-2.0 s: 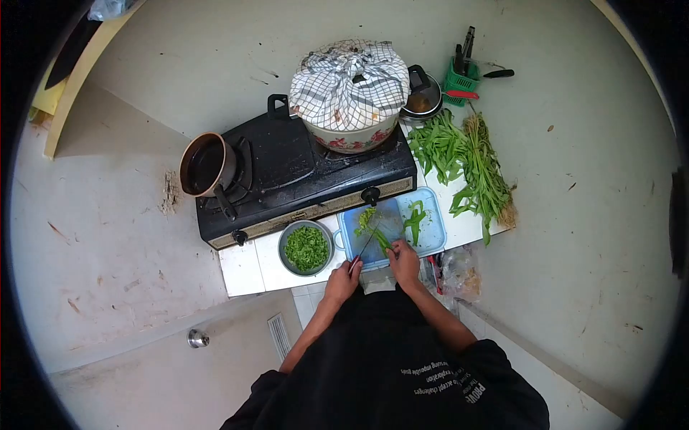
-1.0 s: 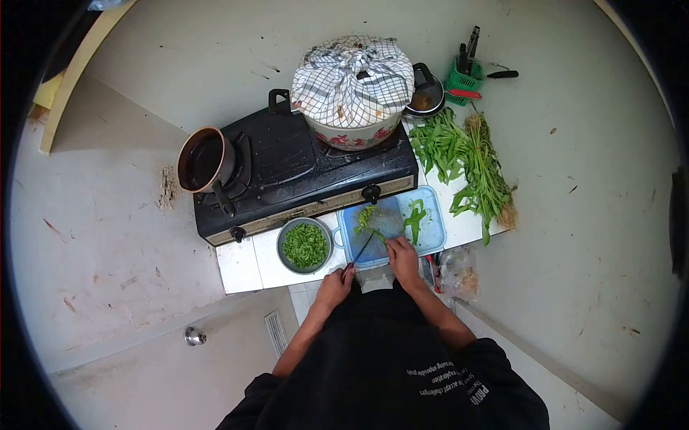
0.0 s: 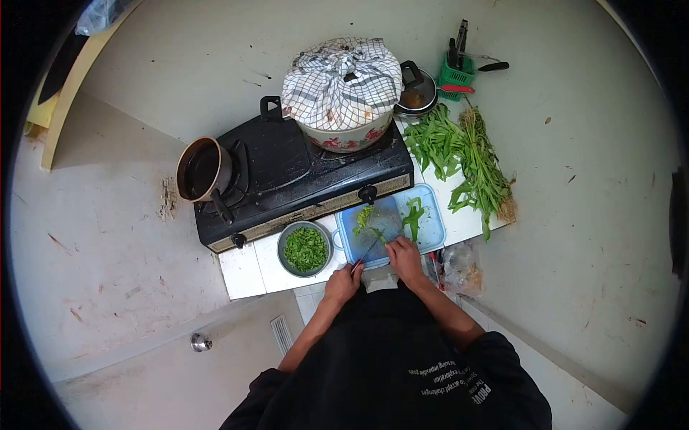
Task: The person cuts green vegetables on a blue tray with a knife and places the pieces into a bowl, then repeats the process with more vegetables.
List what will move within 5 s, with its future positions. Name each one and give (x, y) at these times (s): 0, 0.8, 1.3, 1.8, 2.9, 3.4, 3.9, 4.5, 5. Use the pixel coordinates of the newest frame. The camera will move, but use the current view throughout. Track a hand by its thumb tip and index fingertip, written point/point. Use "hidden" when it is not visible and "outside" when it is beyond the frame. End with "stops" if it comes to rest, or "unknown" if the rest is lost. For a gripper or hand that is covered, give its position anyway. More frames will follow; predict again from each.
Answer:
knife with red and white handle: (365, 255) (366, 254) (355, 242) stops
bunch of green leaves: (381, 238) (379, 235) (381, 237) (382, 238) (392, 238) (395, 234) (394, 235) (389, 238) (388, 240)
right hand: (388, 248)/(390, 245) (384, 241)/(386, 238) (383, 235)/(377, 232) (385, 234)/(379, 232) (391, 235)/(385, 227) (386, 229)/(383, 224) (384, 232)/(382, 225) (389, 244)/(381, 235) (387, 241)/(385, 239)

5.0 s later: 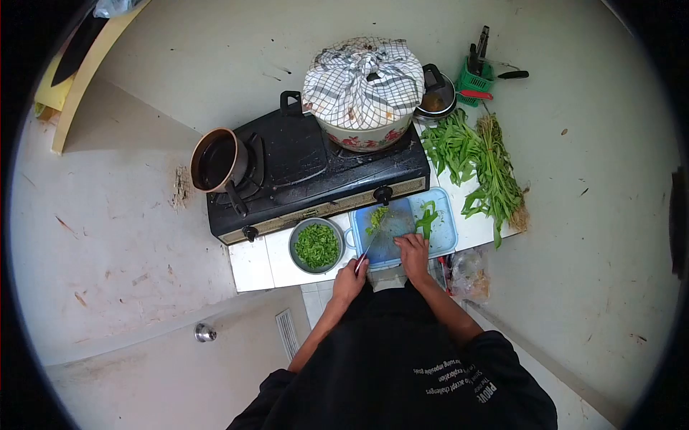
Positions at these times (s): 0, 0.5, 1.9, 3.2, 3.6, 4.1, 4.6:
knife with red and white handle: (369, 246) (372, 248) (387, 248) stops
left hand: (366, 262)/(359, 266) (369, 263)/(361, 268) (381, 267)/(370, 269) (385, 264)/(375, 267) (386, 266)/(376, 268) (387, 262)/(377, 266) (385, 259)/(375, 263)

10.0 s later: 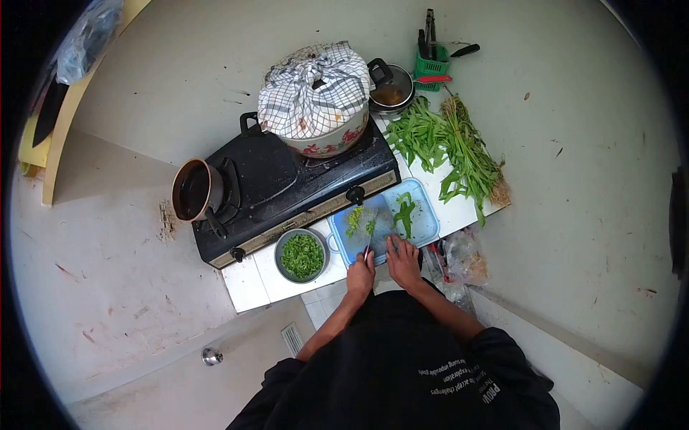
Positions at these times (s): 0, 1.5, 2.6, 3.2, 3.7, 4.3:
knife with red and white handle: (370, 239) (360, 241) (353, 239) (348, 244) stops
long green leaf: (405, 216) (406, 209) (375, 238) stops
small green leaf piece: (405, 198) hidden (408, 195) (412, 194) (388, 213) (372, 234)
left hand: (372, 254)/(365, 259) (360, 257)/(353, 264) (354, 256)/(349, 263) (350, 261)/(346, 267) stops
right hand: (388, 256)/(390, 239) (410, 208)/(409, 203) (408, 197)/(408, 189) (411, 194)/(410, 187) (399, 217)/(397, 213) (384, 252)/(376, 245)

